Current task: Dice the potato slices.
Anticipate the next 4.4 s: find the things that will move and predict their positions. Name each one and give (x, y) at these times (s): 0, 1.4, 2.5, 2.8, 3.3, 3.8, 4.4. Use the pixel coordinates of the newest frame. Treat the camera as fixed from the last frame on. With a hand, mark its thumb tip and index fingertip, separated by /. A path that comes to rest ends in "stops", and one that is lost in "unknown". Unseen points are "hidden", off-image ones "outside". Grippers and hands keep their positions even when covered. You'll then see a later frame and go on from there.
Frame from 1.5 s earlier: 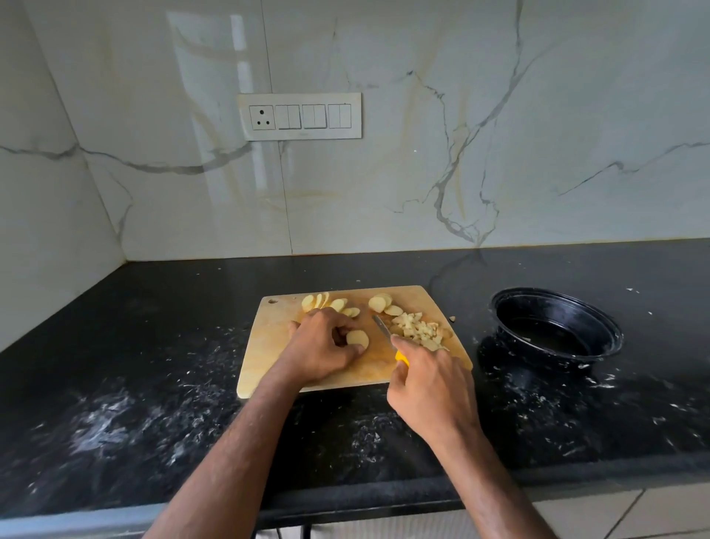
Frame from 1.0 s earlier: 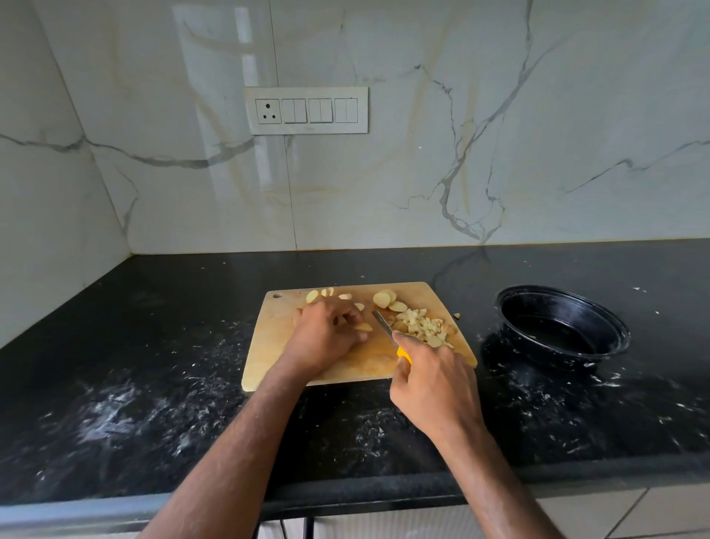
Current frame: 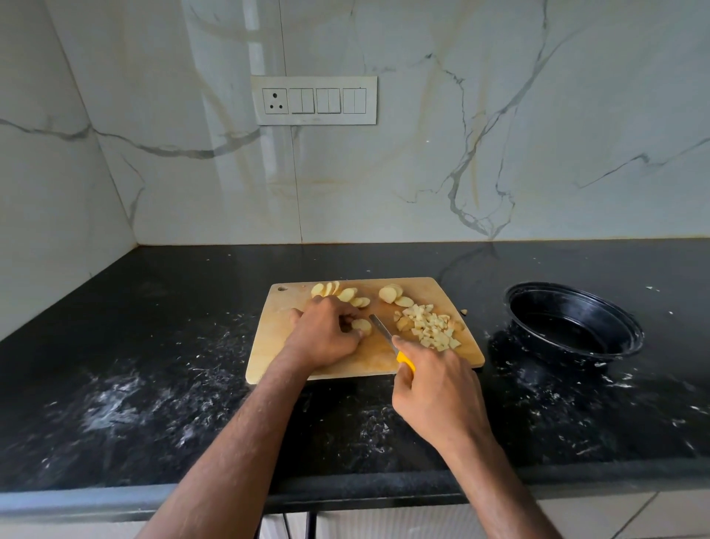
yellow-handled knife: (394, 343) (384, 340) (390, 343) (385, 345) (383, 345) (411, 360) (383, 346)
round potato slice: (361, 327) (370, 330) (371, 330) (377, 331) stops
left hand: (364, 325)/(363, 309) (376, 335)/(374, 299) (379, 338)/(374, 294) (376, 340)/(369, 294) (373, 336)/(383, 314) (373, 336)/(371, 303) (370, 338)/(364, 301)
right hand: (393, 359)/(388, 324) (384, 357)/(381, 319) (388, 359)/(386, 324) (386, 359)/(382, 324) (383, 363)/(379, 326) (417, 377)/(408, 342) (383, 359)/(379, 327)

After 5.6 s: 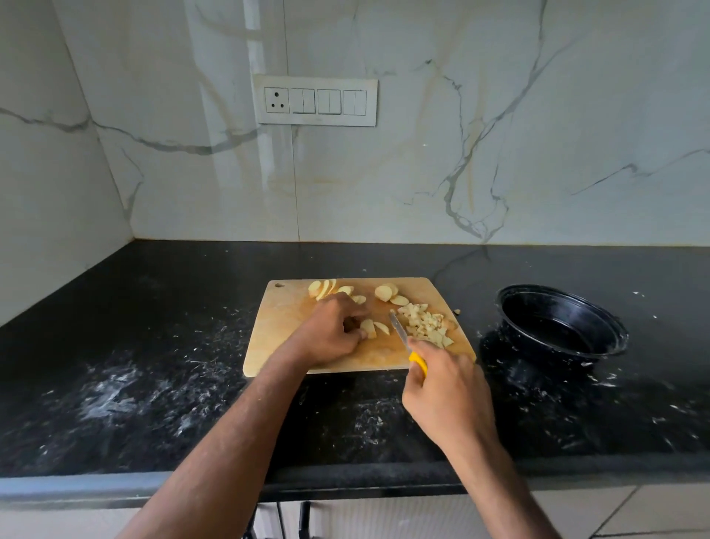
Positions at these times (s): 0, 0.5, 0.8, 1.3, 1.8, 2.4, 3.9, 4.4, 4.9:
yellow-handled knife: (407, 343) (398, 348) (408, 343) (407, 345) (406, 347) (404, 345) (385, 336) (379, 336) (396, 346)
left hand: (363, 329)/(370, 309) (378, 335)/(373, 314) (389, 335)/(386, 318) (377, 326)/(385, 321) (385, 329)/(366, 329) (364, 335)/(365, 322) (372, 326)/(362, 316) stops
right hand: (408, 361)/(403, 328) (396, 363)/(395, 329) (406, 359)/(406, 325) (404, 361)/(404, 326) (402, 364)/(401, 329) (401, 362)/(401, 327) (385, 352)/(380, 318) (382, 358)/(375, 321) (398, 371)/(394, 333)

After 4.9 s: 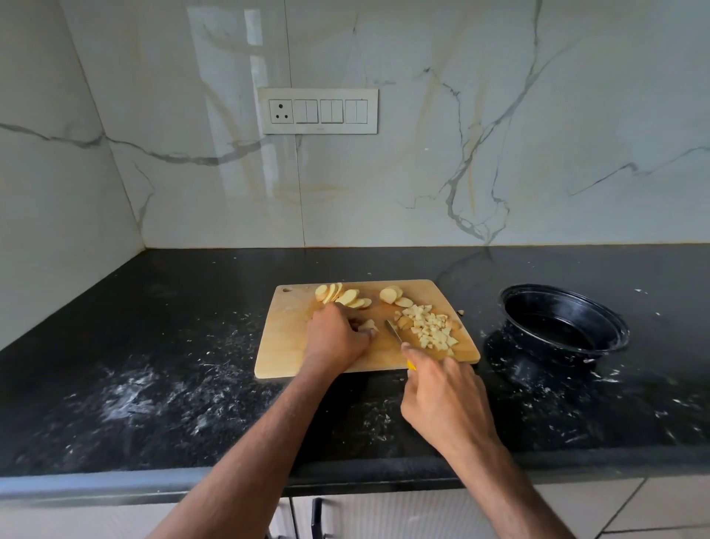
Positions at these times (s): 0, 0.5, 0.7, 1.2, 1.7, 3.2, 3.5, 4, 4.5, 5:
yellow-handled knife: (402, 346) (384, 340) (383, 338) (383, 348) (389, 347) (392, 356) (365, 344) (375, 339) (396, 339) (432, 314)
round potato slice: (367, 328) (365, 328) (368, 327) (367, 327) (368, 325) (364, 323) (364, 323) (385, 323) hidden hidden
left hand: (374, 328)/(365, 317) (364, 329)/(366, 326) (363, 328)/(366, 326) (365, 325)/(362, 317) (356, 327)/(359, 318) (361, 326)/(361, 317) (344, 307)/(350, 305) (349, 312)/(355, 309) (352, 314)/(356, 311) (363, 315)/(367, 306)
right hand: (404, 370)/(399, 334) (383, 353)/(382, 321) (380, 350)/(379, 317) (384, 365)/(381, 329) (387, 362)/(386, 328) (396, 371)/(391, 338) (365, 361)/(362, 326) (372, 353)/(373, 319) (396, 353)/(395, 325) (432, 335)/(430, 304)

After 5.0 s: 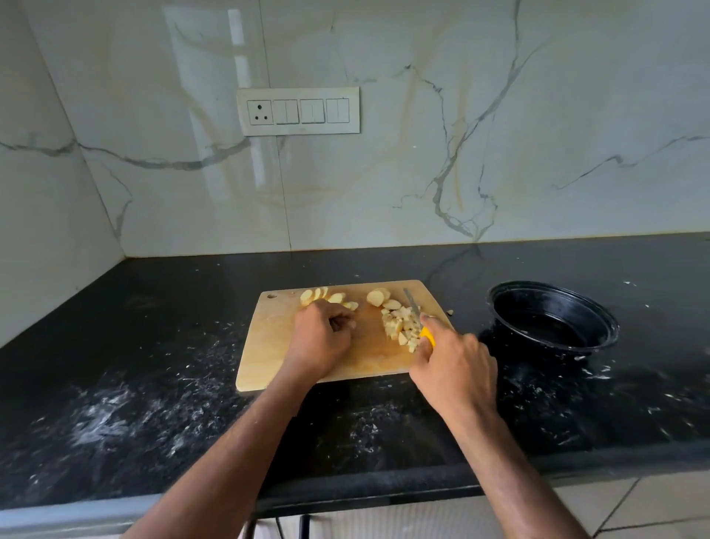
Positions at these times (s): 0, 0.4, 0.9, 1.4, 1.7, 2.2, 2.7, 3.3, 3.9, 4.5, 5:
yellow-handled knife: (419, 318) (417, 321) (416, 323) (413, 322) (395, 335) (381, 345) (375, 349) (372, 352) (371, 354) (384, 354) (369, 357)
round potato slice: (375, 298) (377, 292) (380, 292) (367, 273) (357, 332) (352, 334) stops
left hand: (350, 320)/(354, 310) (381, 286)/(380, 279) (378, 300)/(378, 288) (355, 275)/(360, 263) (356, 342)/(360, 327) (361, 339)/(353, 317) (361, 343)/(352, 318) (362, 344)/(352, 298) (359, 344)/(368, 324) (364, 350)/(356, 301) (362, 347)/(350, 302)
right hand: (419, 340)/(417, 307) (414, 341)/(415, 308) (411, 338)/(414, 307) (412, 339)/(411, 307) (399, 350)/(391, 320) (388, 362)/(376, 330) (375, 362)/(370, 329) (371, 364)/(367, 331) (370, 368)/(364, 332) (384, 369)/(379, 335) (370, 370)/(365, 334)

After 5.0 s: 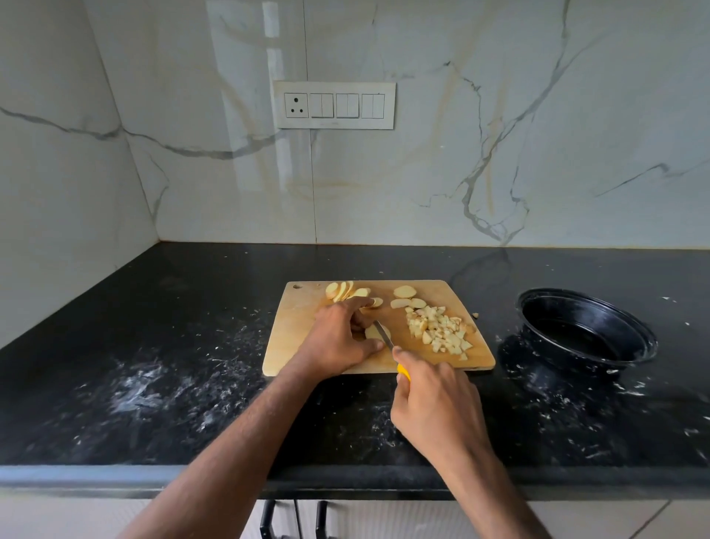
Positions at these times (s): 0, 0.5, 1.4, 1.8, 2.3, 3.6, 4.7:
yellow-handled knife: (394, 352) (390, 351) (388, 351) (388, 349) (392, 359) (381, 349) (421, 339)
left hand: (385, 343)/(375, 297) (379, 341)/(388, 321) (380, 342)/(371, 301) (379, 341)/(370, 303) (378, 340)/(385, 321) (368, 340)/(369, 316) (367, 343)/(380, 313)
right hand: (394, 366)/(391, 330) (386, 360)/(382, 327) (389, 362)/(388, 327) (388, 359)/(383, 330) (393, 374)/(388, 340) (380, 361)/(376, 331) (421, 359)/(416, 328)

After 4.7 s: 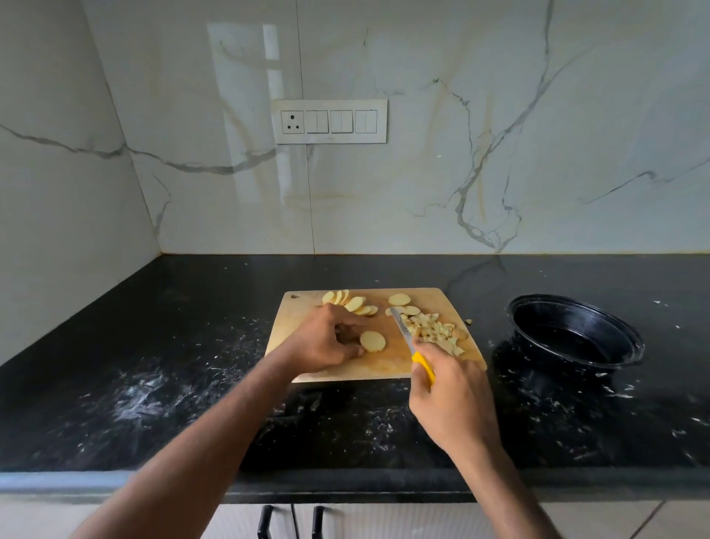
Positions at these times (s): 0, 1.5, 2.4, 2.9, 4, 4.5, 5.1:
yellow-handled knife: (412, 346) (392, 352) (389, 352) (394, 352) (388, 349) (381, 345) (380, 346)
left hand: (361, 350)/(373, 321) (375, 345)/(369, 328) (377, 344)/(362, 349) (375, 346)/(366, 336) (350, 341)/(358, 330) (370, 345)/(358, 347) (372, 340)/(364, 326)
right hand: (412, 365)/(408, 335) (395, 371)/(389, 334) (386, 368)/(382, 337) (393, 364)/(391, 333) (391, 372)/(387, 342) (380, 361)/(377, 331) (384, 367)/(377, 335)

